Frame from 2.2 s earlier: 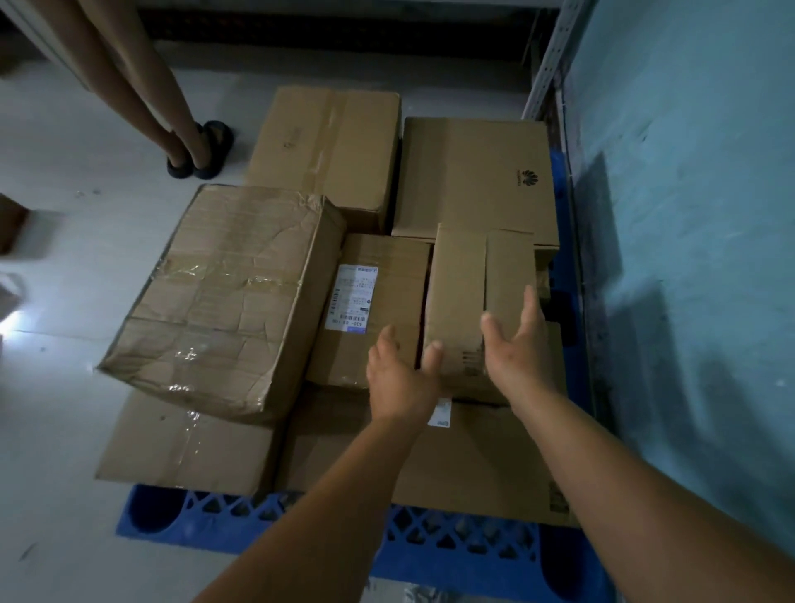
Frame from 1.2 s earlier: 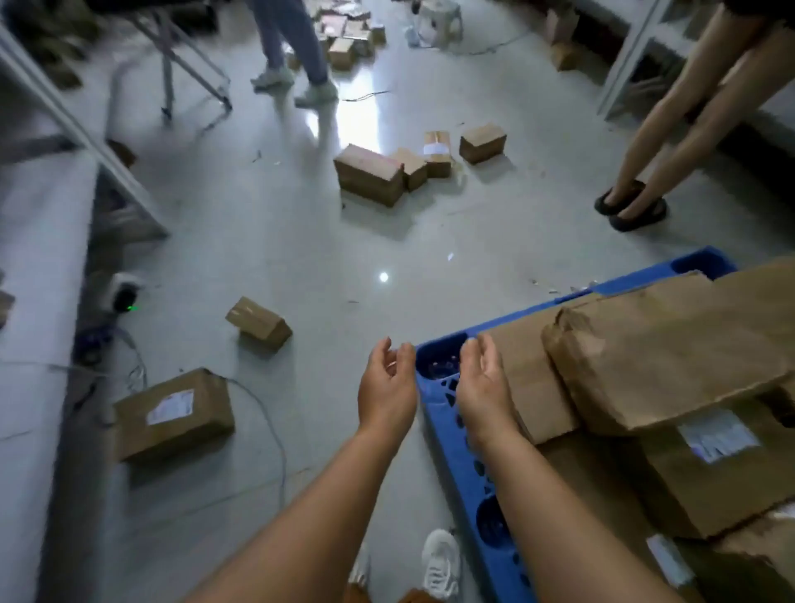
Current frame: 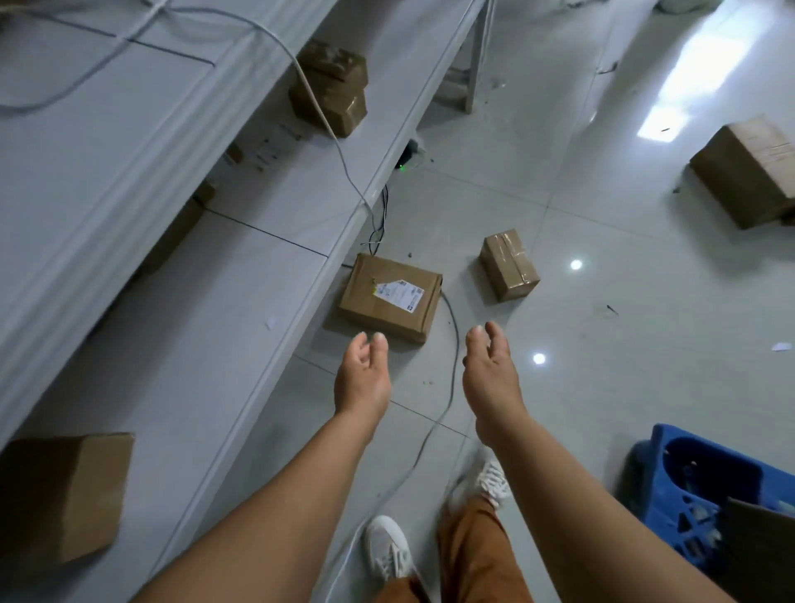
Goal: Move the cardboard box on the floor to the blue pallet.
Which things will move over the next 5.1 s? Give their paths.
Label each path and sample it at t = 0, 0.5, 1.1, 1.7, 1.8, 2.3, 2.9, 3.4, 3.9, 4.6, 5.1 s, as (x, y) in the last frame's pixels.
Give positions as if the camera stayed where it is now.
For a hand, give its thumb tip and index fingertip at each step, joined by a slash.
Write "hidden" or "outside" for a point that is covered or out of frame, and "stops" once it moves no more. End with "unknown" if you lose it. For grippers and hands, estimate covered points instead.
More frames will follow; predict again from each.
cardboard box with angled white label: (391, 298) (391, 298) (396, 300) (408, 305) (418, 302) (495, 274) (637, 347) outside outside outside outside
left hand: (376, 333)/(362, 330) (375, 255)/(361, 261) (374, 254)/(357, 258) (377, 251)/(360, 264) (384, 251)/(367, 264) (452, 231)/(434, 232) (585, 279)/(564, 262) outside outside outside outside
right hand: (478, 325)/(491, 316) (474, 253)/(484, 253) (439, 263)/(450, 266) (451, 262)/(462, 275) (464, 261)/(471, 274) (559, 257)/(569, 259) (759, 387)/(775, 384) outside outside outside outside

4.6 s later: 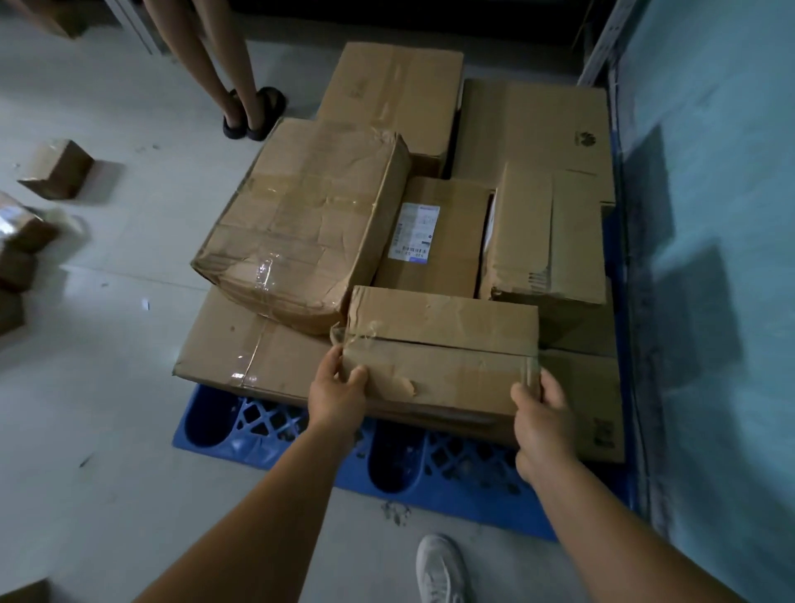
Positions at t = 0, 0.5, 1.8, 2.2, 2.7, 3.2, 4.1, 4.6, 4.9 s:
cardboard box with angled white label: (440, 354) (435, 356) (407, 351) stops
cardboard box with red stripes and logo: (9, 311) (9, 311) (9, 311) (9, 311) (9, 311) (9, 311) (9, 311) outside (14, 339)

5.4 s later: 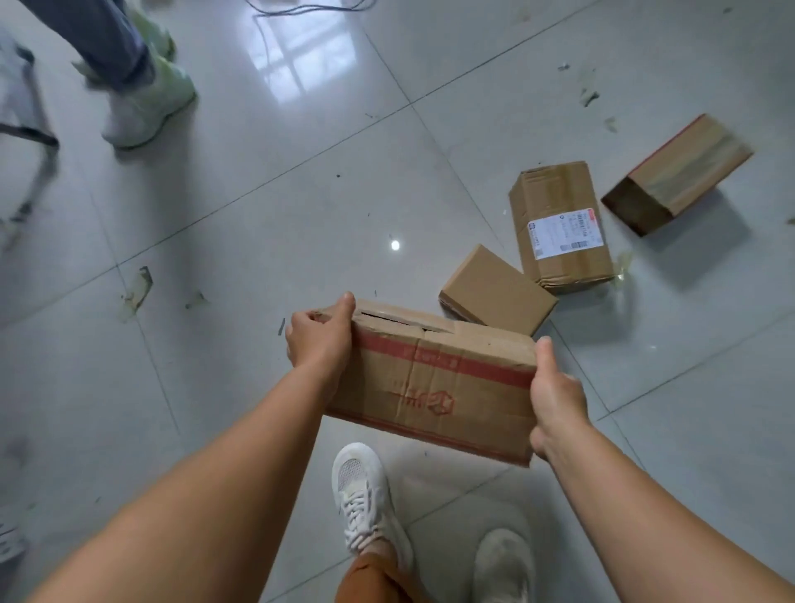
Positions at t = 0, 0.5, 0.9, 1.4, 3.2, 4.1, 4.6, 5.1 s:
cardboard box with red stripes and logo: (432, 383) (632, 421) hidden hidden hidden hidden hidden hidden
left hand: (343, 292)/(321, 313) (469, 283)/(445, 287) unknown
right hand: (543, 335)/(528, 371) outside unknown

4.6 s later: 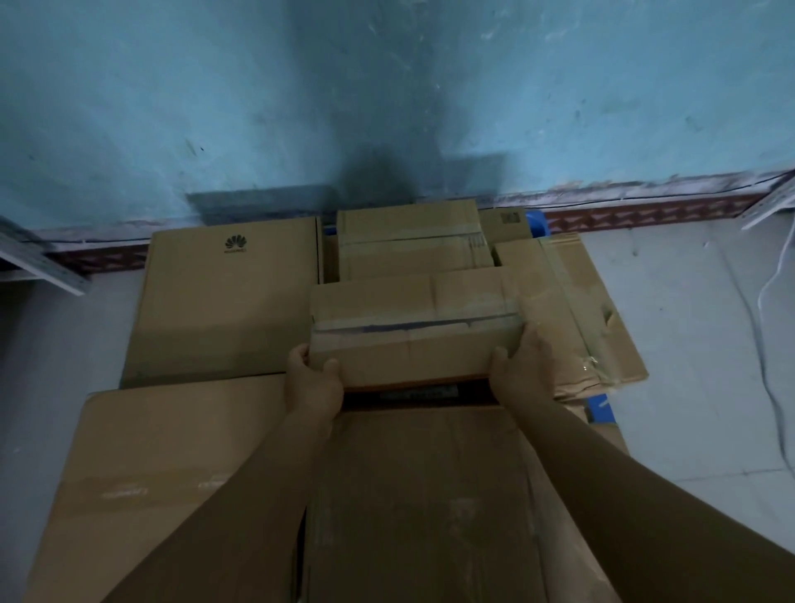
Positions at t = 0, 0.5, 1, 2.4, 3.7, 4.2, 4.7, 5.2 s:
cardboard box with red stripes and logo: (416, 329) (402, 346) stops
left hand: (329, 357)/(307, 343) (276, 383)/(245, 379) outside unknown
right hand: (500, 348)/(530, 324) (467, 320)/(472, 319) outside unknown

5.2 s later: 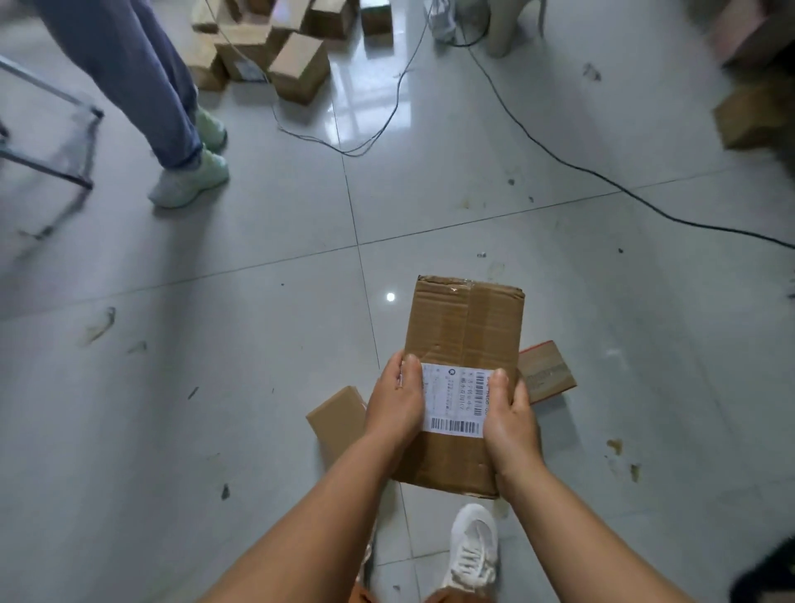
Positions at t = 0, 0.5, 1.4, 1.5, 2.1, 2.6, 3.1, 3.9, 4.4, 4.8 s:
taped brown box with white barcode label: (457, 385) (636, 572) hidden hidden hidden hidden hidden hidden hidden hidden
left hand: (414, 349)/(429, 371) (561, 468)/(579, 511) unknown
right hand: (502, 367)/(495, 363) (784, 592)/(708, 537) unknown

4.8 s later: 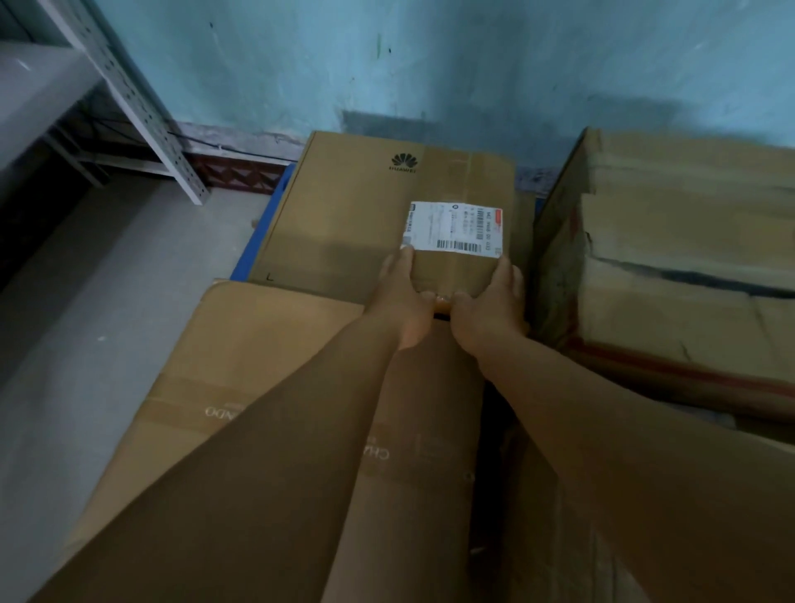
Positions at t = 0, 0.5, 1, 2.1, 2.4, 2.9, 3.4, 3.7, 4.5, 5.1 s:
taped brown box with white barcode label: (456, 230) (473, 202) (473, 202) hidden hidden hidden hidden hidden hidden hidden
left hand: (432, 293)/(413, 241) (316, 263)/(315, 266) unknown
right hand: (460, 287)/(507, 249) (475, 260)/(487, 251) unknown

